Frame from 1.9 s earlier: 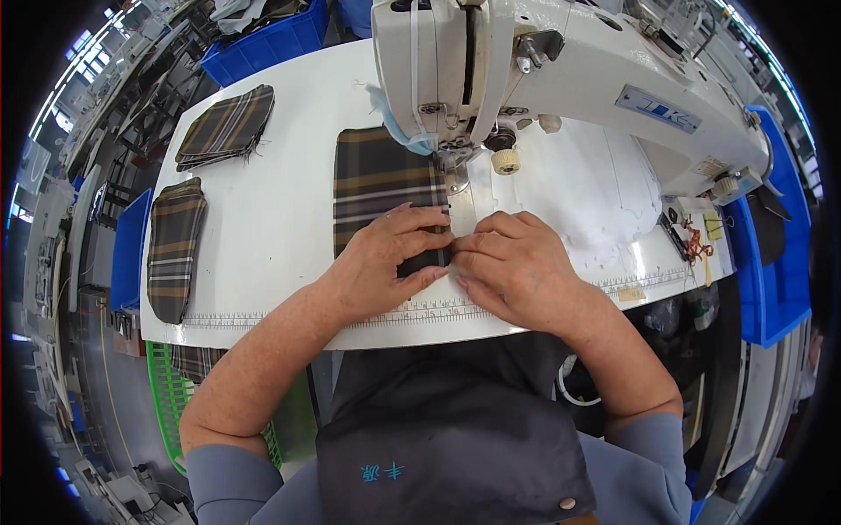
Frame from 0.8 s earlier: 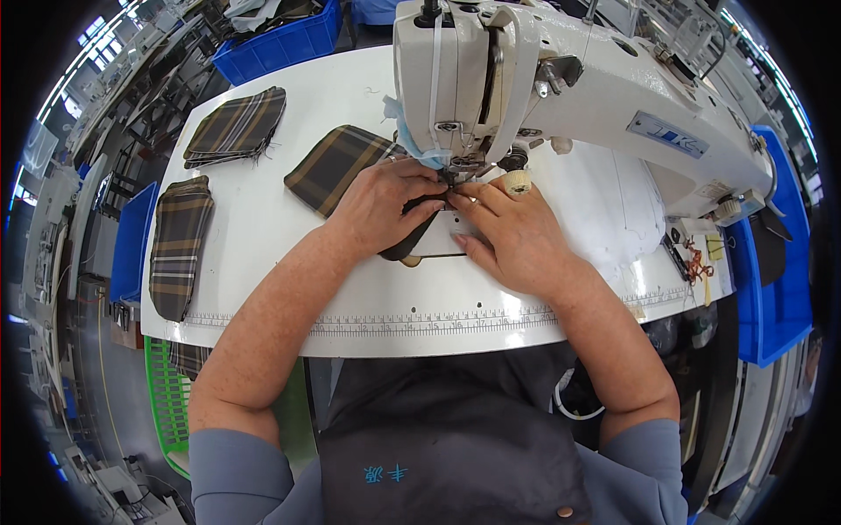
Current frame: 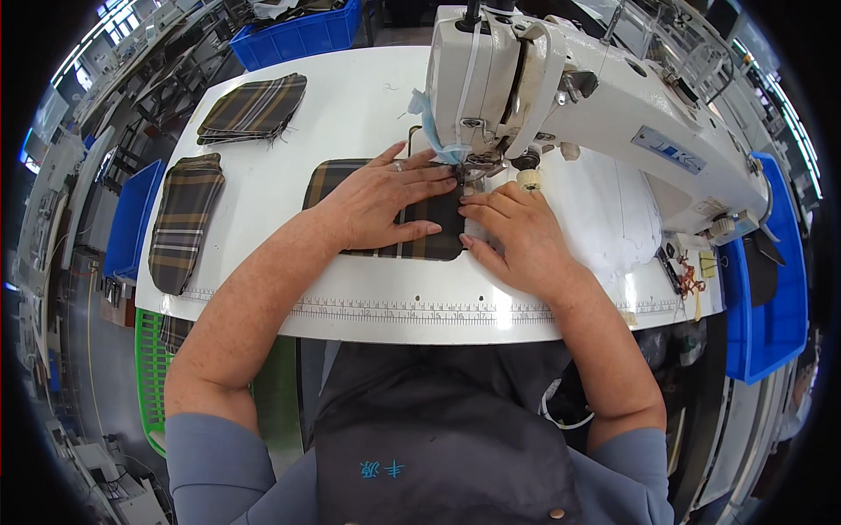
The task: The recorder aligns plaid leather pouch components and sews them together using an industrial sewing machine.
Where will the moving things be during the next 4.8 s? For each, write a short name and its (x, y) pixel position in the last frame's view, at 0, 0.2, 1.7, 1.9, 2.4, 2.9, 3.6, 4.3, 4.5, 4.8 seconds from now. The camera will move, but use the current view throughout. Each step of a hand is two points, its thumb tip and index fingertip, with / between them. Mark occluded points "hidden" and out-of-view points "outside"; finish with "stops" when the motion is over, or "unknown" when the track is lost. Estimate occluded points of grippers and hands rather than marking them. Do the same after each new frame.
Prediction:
plaid pouch panel: (384, 210) (381, 201) (401, 242) (407, 243) (408, 226) (406, 177) (396, 143) (378, 204) (381, 203) (383, 192)
left hand: (433, 227)/(447, 184) (435, 260)/(453, 223) (460, 242)/(456, 194) (463, 238)/(450, 182) (432, 314)/(451, 267) (433, 248)/(443, 236) (437, 200)/(444, 189) (441, 258)/(453, 219) (430, 269)/(449, 243) (430, 251)/(450, 237)

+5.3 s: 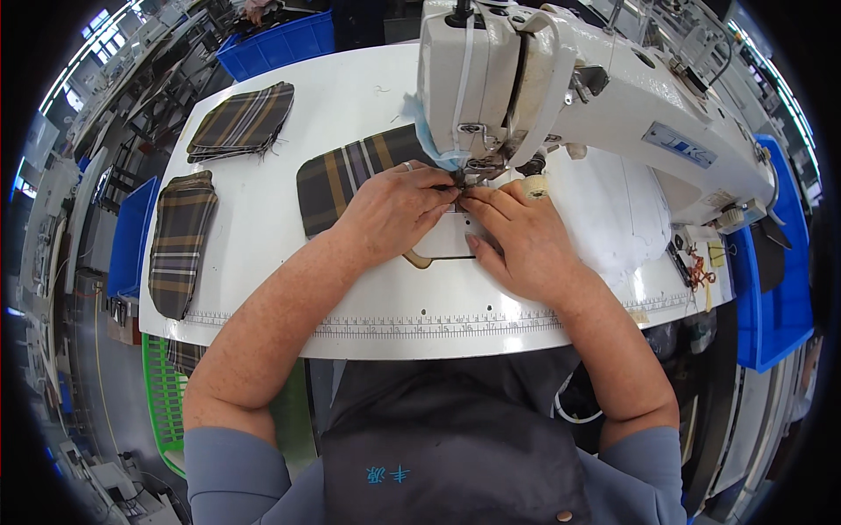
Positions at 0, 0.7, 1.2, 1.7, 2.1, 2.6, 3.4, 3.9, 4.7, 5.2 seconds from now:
plaid pouch panel: (364, 180) (365, 189) (359, 296) (351, 291) (248, 95) (215, 52) (245, 123) stops
white lining piece: (611, 211) (611, 211) (611, 211) (611, 211) (611, 211) (611, 211) (611, 211) (611, 211) (574, 208) (551, 325)
left hand: (436, 208)/(451, 196) (455, 227)/(446, 169) (421, 382)/(462, 326) (352, 339)/(372, 328) (187, 106)/(202, 86) (169, 74)/(172, 62) (227, 159)/(240, 133) (391, 258)/(395, 207) (542, 330)/(548, 267) (491, 318)/(466, 220)
right hand: (477, 239)/(472, 204) (481, 240)/(473, 205) (450, 278)/(423, 240) (449, 276)/(435, 225) (449, 271)/(430, 225) (452, 270)/(435, 227) (448, 271)/(431, 229) (458, 273)/(449, 253) (585, 171)/(610, 162) (548, 334)/(557, 299)

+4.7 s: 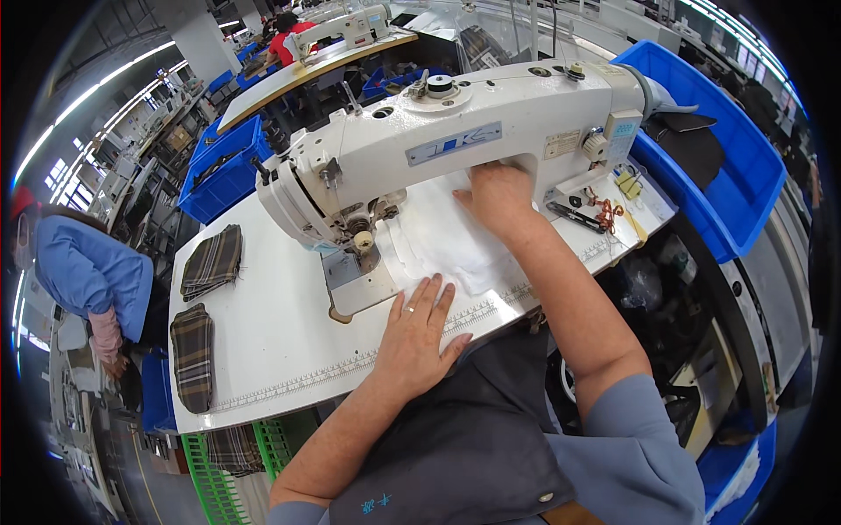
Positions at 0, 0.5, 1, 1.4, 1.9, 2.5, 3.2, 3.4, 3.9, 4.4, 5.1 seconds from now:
white lining piece: (460, 230) (402, 321) (348, 352) (369, 334) (372, 336) (369, 344) (368, 348) (367, 348) hidden hidden hidden
plaid pouch panel: (192, 357) (192, 357) (192, 357) (192, 357) (192, 357) (192, 357) (190, 360) (157, 326) (339, 372) (318, 393) (314, 387)
left hand: (466, 337)/(447, 286) (383, 337)/(363, 279) (322, 370)/(302, 347) (218, 371)/(209, 365) (220, 367)/(208, 362) (217, 353)/(206, 353) (186, 352)/(188, 356) (179, 341)/(181, 344) (382, 359)/(380, 341) (330, 354)/(319, 352) (320, 350)/(313, 353)
right hand: (457, 196)/(475, 176) (416, 331)/(411, 304) (385, 345)/(368, 329) (402, 332)/(390, 315) (401, 328)/(393, 312) (396, 332)/(392, 319) (394, 332)/(385, 314) (392, 332)/(383, 315) (380, 329)/(398, 342) (370, 368)/(374, 361) (373, 359)/(380, 354)

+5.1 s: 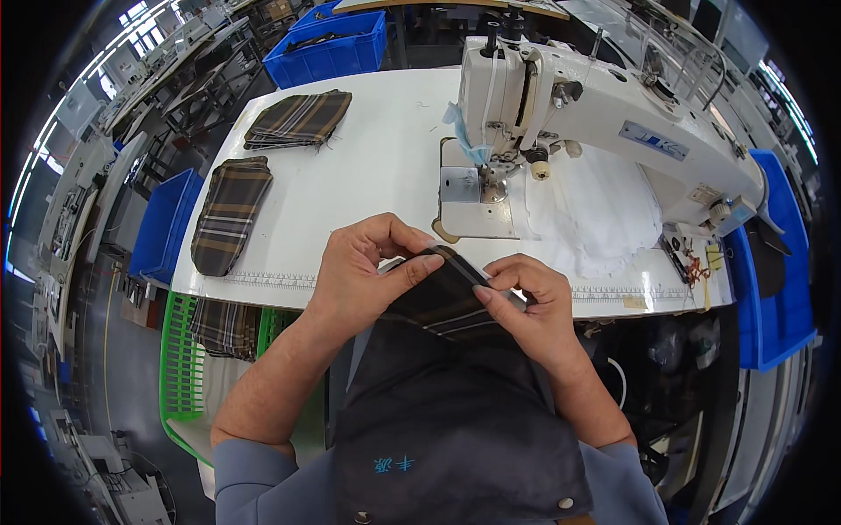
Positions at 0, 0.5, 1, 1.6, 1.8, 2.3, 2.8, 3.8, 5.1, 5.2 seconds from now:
plaid pouch panel: (444, 302) (440, 301) (433, 300) (435, 289) (436, 278) (441, 252) (441, 246) (447, 226) stops
left hand: (435, 260)/(424, 259) (429, 253)/(416, 257) (426, 251)/(422, 242) (440, 222)/(439, 221) (456, 205)/(455, 201) (470, 185)/(461, 178) (471, 178)/(464, 167) (463, 288)/(472, 278) (464, 282)/(464, 271) (467, 266)/(476, 248)
right hand: (479, 294)/(487, 291) (476, 295)/(487, 296) (472, 297)/(484, 300) (478, 277)/(476, 259) (488, 253)/(475, 241) (498, 231)/(486, 217) (499, 229)/(486, 209) (490, 322)/(492, 298) (501, 291)/(499, 284) (501, 293)/(498, 286)

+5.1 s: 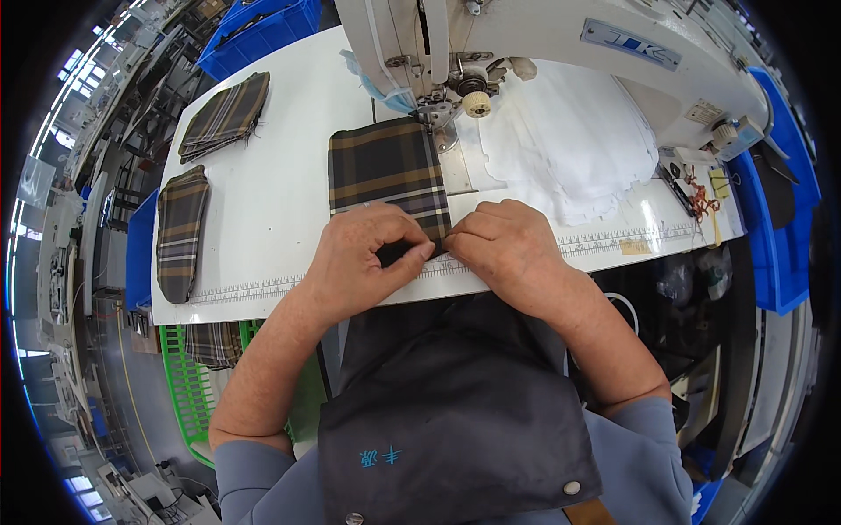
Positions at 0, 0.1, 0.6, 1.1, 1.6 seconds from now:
plaid pouch panel: (388, 194) (385, 192) (384, 188) (374, 142) (363, 112)
left hand: (420, 255)/(418, 242) (421, 236)/(427, 213) (429, 236)/(442, 192) (421, 209)/(429, 186) (418, 160)/(420, 148)
right hand: (467, 257)/(462, 249) (467, 260)/(462, 252) (463, 257)/(461, 246) (452, 200)/(451, 191) (449, 173)/(440, 152)

